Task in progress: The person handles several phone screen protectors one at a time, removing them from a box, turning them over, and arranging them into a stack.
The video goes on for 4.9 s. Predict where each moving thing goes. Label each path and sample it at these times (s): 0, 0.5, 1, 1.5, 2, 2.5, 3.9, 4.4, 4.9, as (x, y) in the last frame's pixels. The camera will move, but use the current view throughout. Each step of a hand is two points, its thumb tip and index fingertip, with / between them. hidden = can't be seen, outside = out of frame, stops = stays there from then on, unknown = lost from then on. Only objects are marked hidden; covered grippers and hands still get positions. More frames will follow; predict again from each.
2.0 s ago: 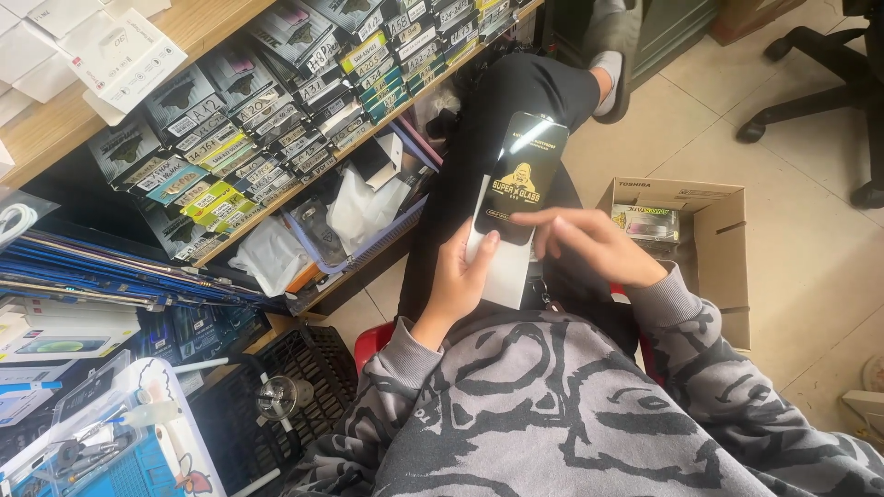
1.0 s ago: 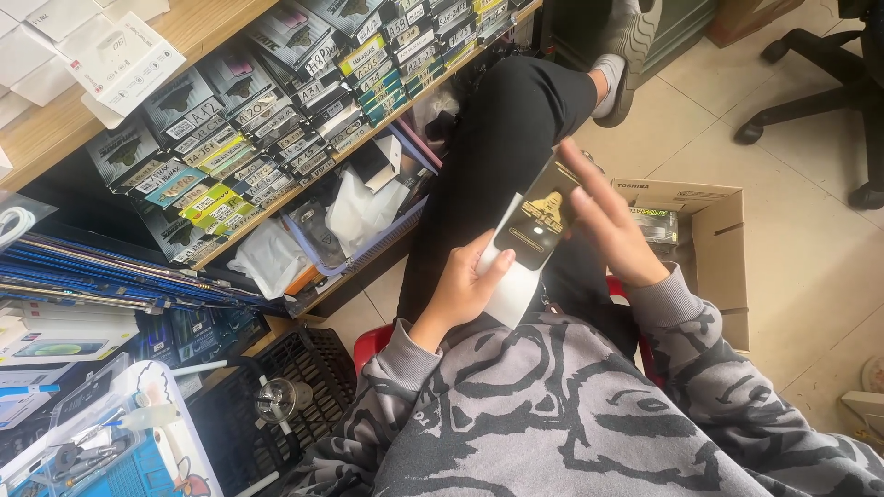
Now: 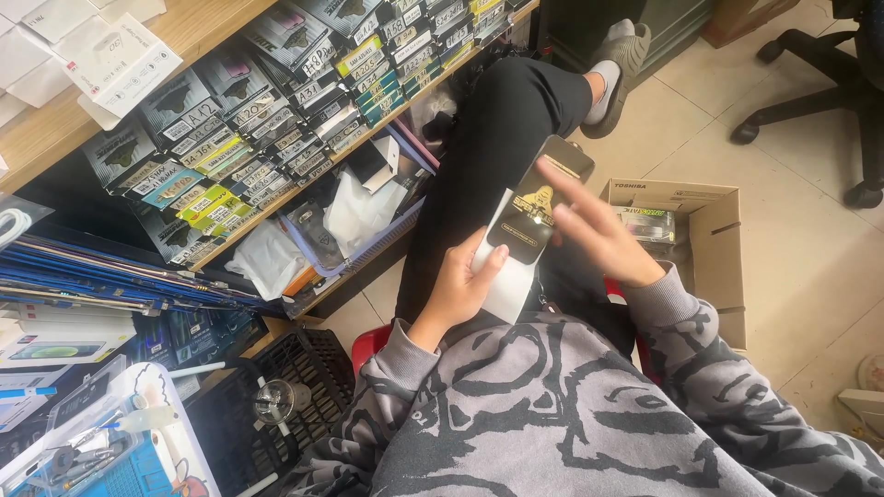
black screen protector with gold print: (540, 200) (540, 204) (527, 185) (529, 191) (518, 181) (536, 199) (539, 204) (533, 193) (538, 201)
left hand: (507, 249)/(515, 254) (508, 250)/(517, 256) (495, 243)/(507, 246) (500, 240)/(512, 244) (487, 233)/(505, 236) (503, 248)/(514, 255) (509, 248)/(516, 257) (500, 243)/(511, 249) (505, 250)/(514, 257)
right hand: (555, 213)/(537, 165) (567, 202)/(563, 147) (529, 251)/(496, 233) (546, 220)/(531, 158) (539, 248)/(508, 243) (571, 204)/(574, 147) (548, 223)/(527, 180) (522, 268)/(489, 225) (562, 202)/(584, 129)

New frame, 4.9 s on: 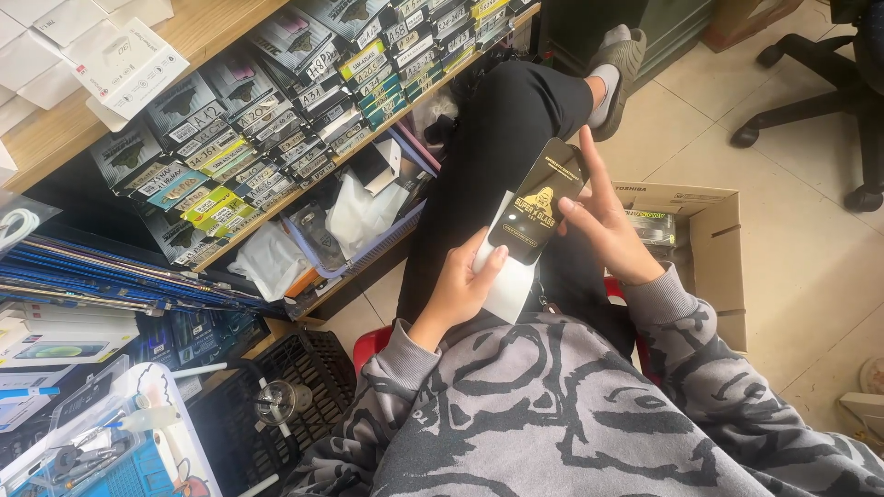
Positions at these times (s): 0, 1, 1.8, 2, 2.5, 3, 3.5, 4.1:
black screen protector with gold print: (539, 202) (537, 198) (533, 194) (541, 196) (534, 193) (547, 198) (593, 160) (552, 193)
right hand: (563, 202)/(585, 130) (581, 190)/(584, 132) (529, 242)/(496, 211) (524, 255)/(486, 237) (583, 190)/(572, 151) (553, 201)/(550, 187) (597, 180)/(606, 151) (550, 209)/(570, 144)

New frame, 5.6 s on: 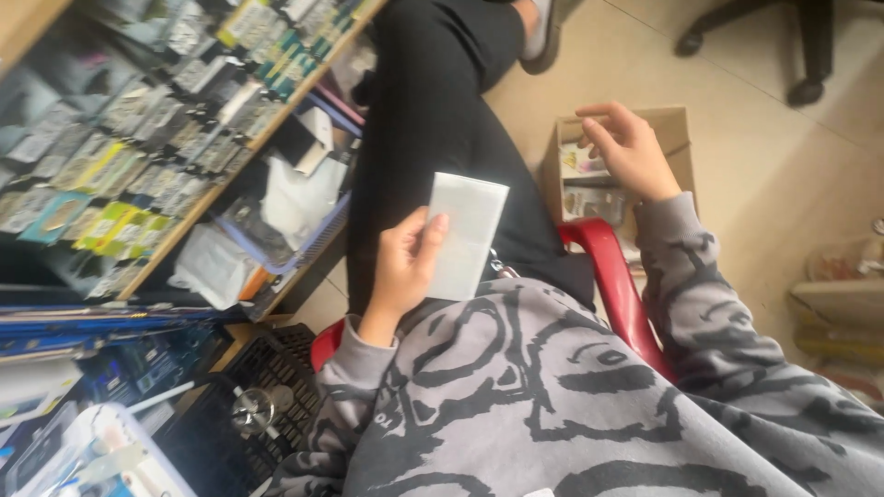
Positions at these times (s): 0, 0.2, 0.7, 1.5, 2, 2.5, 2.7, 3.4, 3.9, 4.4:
white paper sleeve: (461, 237) (465, 237) (471, 233) (475, 234) (486, 239) (470, 227) (440, 210) (463, 224) (413, 189) hidden
stack of white sleeves: hidden hidden hidden hidden hidden (599, 159) (596, 133) (473, 284) (445, 235) (410, 157)
left hand: (444, 218)/(450, 243) (450, 214)/(460, 240) (458, 209)/(471, 228) (460, 213)/(473, 225) (492, 246)/(487, 235) (469, 246)/(474, 235) (430, 227)/(443, 199) (438, 270)/(489, 245) (431, 262)/(491, 246) (404, 171)/(454, 147)
right hand: (586, 123)/(577, 113) (615, 184)/(627, 180) (634, 249)/(641, 243) (640, 245)/(636, 249) (624, 251)/(629, 242) (605, 172)/(624, 141) (612, 155)/(624, 117) (512, 287)/(487, 250) (465, 219)/(448, 126) (555, 143)/(539, 196)

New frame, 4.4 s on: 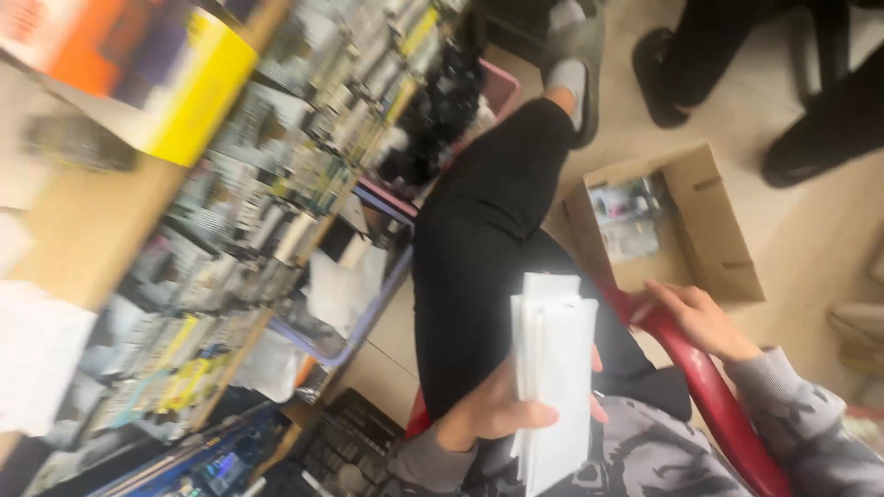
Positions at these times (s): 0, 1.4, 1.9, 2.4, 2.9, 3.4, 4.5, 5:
stack of white sleeves: (554, 384) (555, 432) (532, 388) (528, 394) (534, 390) (536, 397) (539, 422) (500, 462)
black screen protector box: hidden hidden hidden hidden hidden hidden (678, 295) (643, 400)
left hand: (561, 416)/(593, 363) (570, 423)/(553, 339) (536, 384)/(546, 331) (540, 398)/(553, 351) (505, 359)/(568, 351) (498, 352)/(557, 332) (503, 397)/(549, 356) (480, 476)/(438, 379)
right hand: (645, 280)/(631, 328) (808, 492)/(681, 428) unknown

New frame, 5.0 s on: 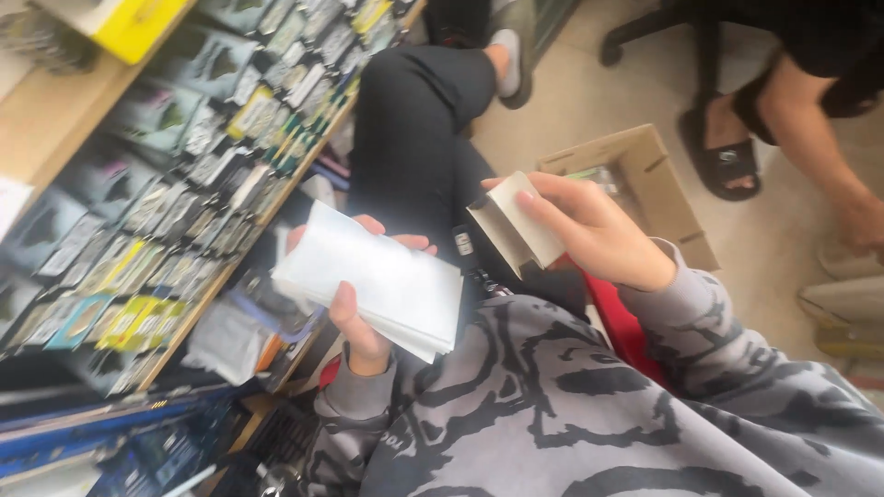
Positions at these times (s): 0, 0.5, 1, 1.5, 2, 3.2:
stack of white sleeves: (373, 282) (284, 242) (299, 218) (309, 211) (329, 203) (466, 220)
black screen protector box: (511, 232) (442, 271) (434, 275) (440, 273) (440, 276) (447, 238)
left hand: (344, 278)/(316, 208) (251, 246)/(175, 173) (296, 191)/(219, 136) (304, 194)/(246, 132) (352, 185)/(279, 127) (471, 293)/(399, 203)
right hand: (523, 197)/(489, 201) (426, 239)/(403, 203) (425, 229)/(412, 214) (437, 232)/(420, 216) (438, 232)/(420, 218) (488, 186)/(458, 154)

